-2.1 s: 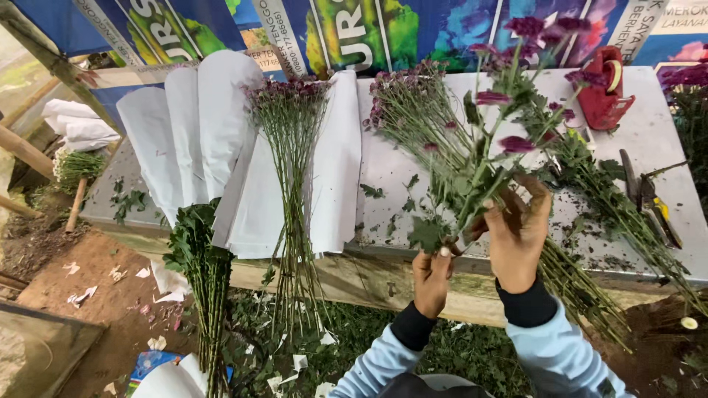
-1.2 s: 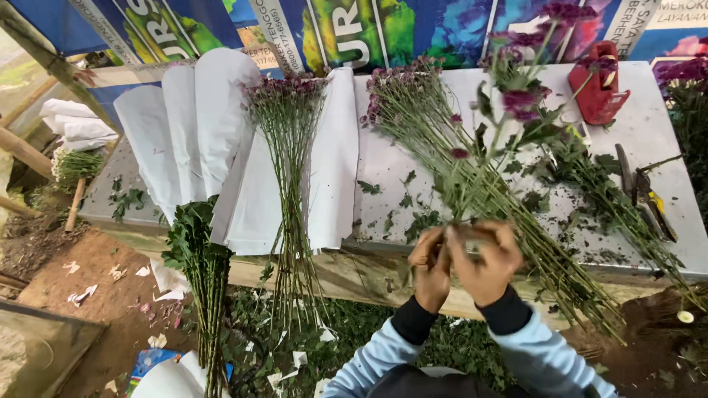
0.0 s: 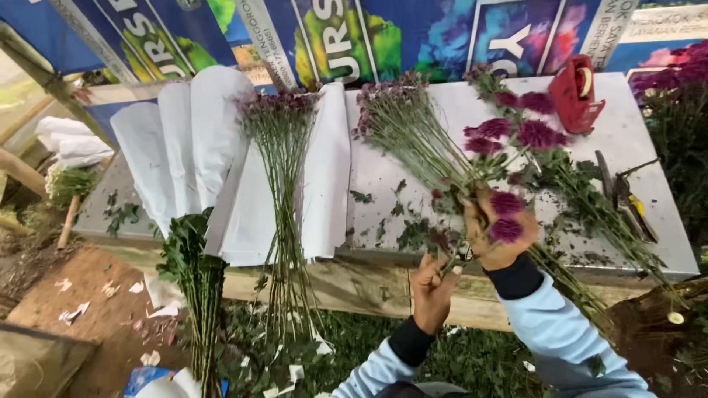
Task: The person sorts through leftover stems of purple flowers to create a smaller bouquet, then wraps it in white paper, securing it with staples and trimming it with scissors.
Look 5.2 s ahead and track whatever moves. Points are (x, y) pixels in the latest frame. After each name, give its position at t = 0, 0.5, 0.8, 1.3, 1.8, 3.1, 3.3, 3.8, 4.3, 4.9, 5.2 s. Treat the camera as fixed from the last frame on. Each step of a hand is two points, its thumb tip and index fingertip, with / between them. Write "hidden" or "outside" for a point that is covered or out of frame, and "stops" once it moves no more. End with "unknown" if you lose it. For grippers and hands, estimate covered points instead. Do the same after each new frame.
purple chrysanthemum stem with many blooms: (487, 210) (495, 221) (495, 221) (497, 218) (477, 216) (452, 212) (438, 210) (427, 210) (426, 214) (426, 199) (427, 197)
left hand: (457, 272)/(432, 290) (466, 278)/(455, 291) (470, 277)/(465, 274) (467, 279)/(438, 297) (460, 273)/(461, 263) (429, 252)/(438, 248) (423, 250)/(434, 247) (419, 244)/(430, 237) (424, 238)/(435, 237) (421, 235)/(427, 214) (411, 235)/(429, 225)
right hand: (522, 218)/(498, 212) (531, 220)/(495, 217) (515, 208)/(503, 211) (571, 219)/(566, 196) (505, 188)/(536, 156) (483, 180)/(489, 173) (465, 176)/(480, 181) (459, 188)/(470, 179) (447, 194)/(451, 193) (445, 221)/(451, 231) (448, 204)/(454, 194)

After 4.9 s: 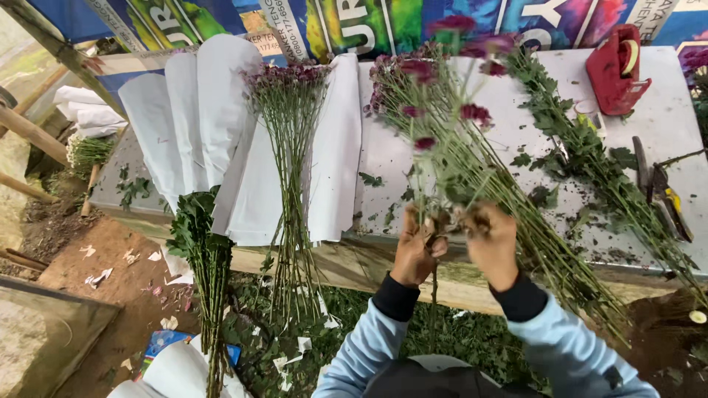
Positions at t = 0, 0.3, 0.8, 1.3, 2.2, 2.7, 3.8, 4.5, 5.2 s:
purple chrysanthemum stem with many blooms: (439, 188) (441, 186) (444, 188) (431, 177) (539, 122) (547, 102) (498, 111) (508, 96) hidden
left hand: (433, 226)/(440, 203) (422, 224)/(442, 214) (431, 223)/(443, 219) (421, 190)/(433, 175) (557, 120)/(571, 111) (550, 93)/(569, 81) (456, 70)/(483, 75) (469, 153)/(450, 131) (512, 160)/(511, 152)
right hand: (459, 213)/(465, 224) (463, 195)/(470, 185) (464, 185)/(460, 186) (451, 228)/(455, 226) (542, 148)/(541, 141) (553, 133)/(554, 141) (487, 172)/(501, 162) (507, 99)/(507, 117) (587, 124)/(589, 124)

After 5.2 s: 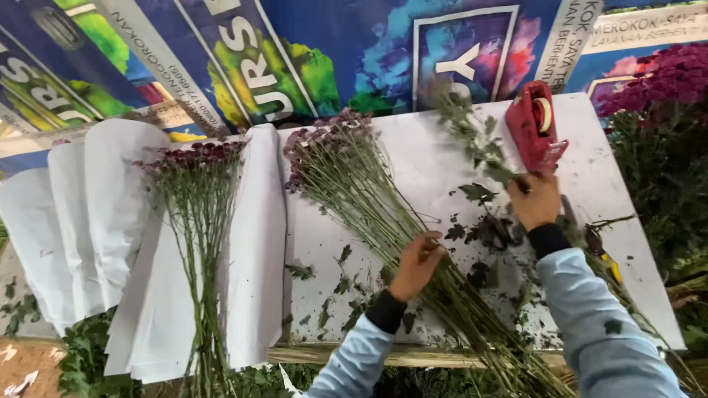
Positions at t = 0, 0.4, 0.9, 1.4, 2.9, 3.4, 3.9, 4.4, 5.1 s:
purple chrysanthemum stem: (520, 186) (523, 213) (541, 217) (525, 245) (301, 359) (262, 292) (332, 320) (348, 363) (362, 373)
left hand: (441, 248)/(440, 235) (448, 173)/(444, 165) (461, 202)/(449, 189) (454, 181)/(456, 167) (285, 381)/(302, 395) (203, 343)/(208, 351) (302, 359)/(316, 365) (344, 376)/(353, 379) (355, 386)/(366, 396)
right hand: (515, 183)/(517, 181) (518, 211)/(519, 205) (550, 216)/(540, 230) (526, 262)/(535, 255) outside outside/(335, 389) (382, 382)/(382, 374) outside outside

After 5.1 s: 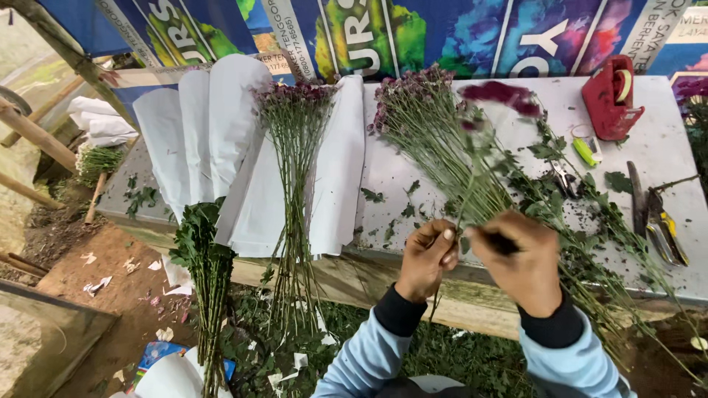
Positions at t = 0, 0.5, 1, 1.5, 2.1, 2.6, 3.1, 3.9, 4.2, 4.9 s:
purple chrysanthemum stem: (462, 210) (466, 209) (481, 214) (483, 209) (495, 208) (486, 188) hidden hidden hidden hidden
purple chrysanthemum stem: (548, 212) (548, 212) (548, 212) (548, 212) (548, 212) (548, 212) (544, 204) (531, 197) (444, 210) (349, 169)
left hand: (449, 228)/(459, 233) (454, 229)/(463, 237) (463, 238)/(472, 230) (463, 240)/(471, 232) (467, 235)/(475, 231) (394, 51)/(397, 37) (491, 170)/(484, 160) (520, 193)/(510, 192) (440, 201)/(429, 212) (321, 139)/(330, 140)
right hand: (472, 226)/(481, 236) (468, 203)/(480, 209) (502, 186)/(503, 175) (504, 193)/(533, 180) (493, 193)/(524, 194) (521, 267)/(527, 235) (543, 204)/(550, 194) (521, 201)/(527, 219) (454, 232)/(461, 240) (434, 301)/(438, 307)

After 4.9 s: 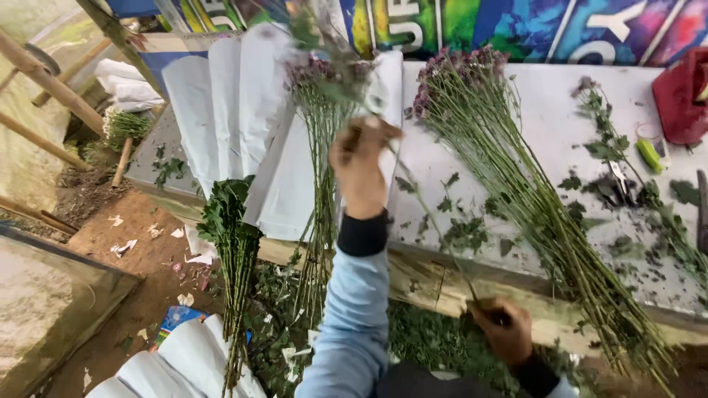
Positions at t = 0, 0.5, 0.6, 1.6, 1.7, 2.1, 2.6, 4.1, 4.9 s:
purple chrysanthemum stem: (398, 160) (468, 183) (468, 193) (428, 161) (412, 131) (487, 201) (494, 204) (565, 250) (633, 219)
left hand: (376, 127)/(386, 129) (458, 165)/(481, 172) (461, 173)/(483, 184) (411, 123)/(421, 135) (411, 137)/(418, 150) (470, 216)/(473, 225) (471, 231)/(486, 224) (520, 270)/(526, 264) (585, 250)/(591, 245)
right hand: (471, 304)/(475, 311) (471, 229)/(469, 210) (480, 215)/(466, 227) (471, 346)/(470, 341) (488, 315)/(491, 296) (492, 224)/(500, 217) (493, 223)/(497, 224) (605, 219)/(603, 220) (658, 160)/(668, 142)

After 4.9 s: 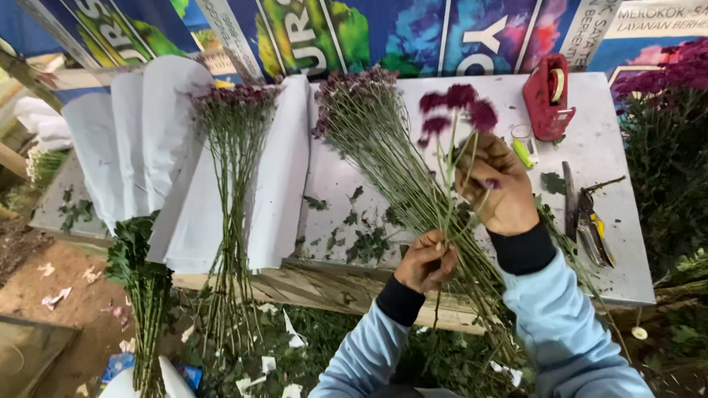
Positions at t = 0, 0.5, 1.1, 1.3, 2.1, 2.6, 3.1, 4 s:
purple chrysanthemum stem: (448, 216) (420, 179) hidden hidden hidden hidden hidden hidden
purple chrysanthemum stem with few blooms: (544, 216) (544, 216) (506, 181) (497, 188) (493, 260) (355, 259) (223, 212) (301, 249)
left hand: (445, 245)/(447, 240) (354, 79)/(365, 79) (414, 119)/(408, 109) (437, 116)/(435, 113) (490, 231)/(445, 260) (323, 250)/(304, 278) (101, 208)/(123, 218) (305, 236)/(300, 276)
right hand: (465, 160)/(467, 145) (440, 238)/(444, 211) (500, 166)/(503, 165) (492, 197)/(494, 194) (502, 254)/(502, 250) (378, 274)/(394, 255) (350, 334)/(352, 328) (307, 235)/(311, 228)

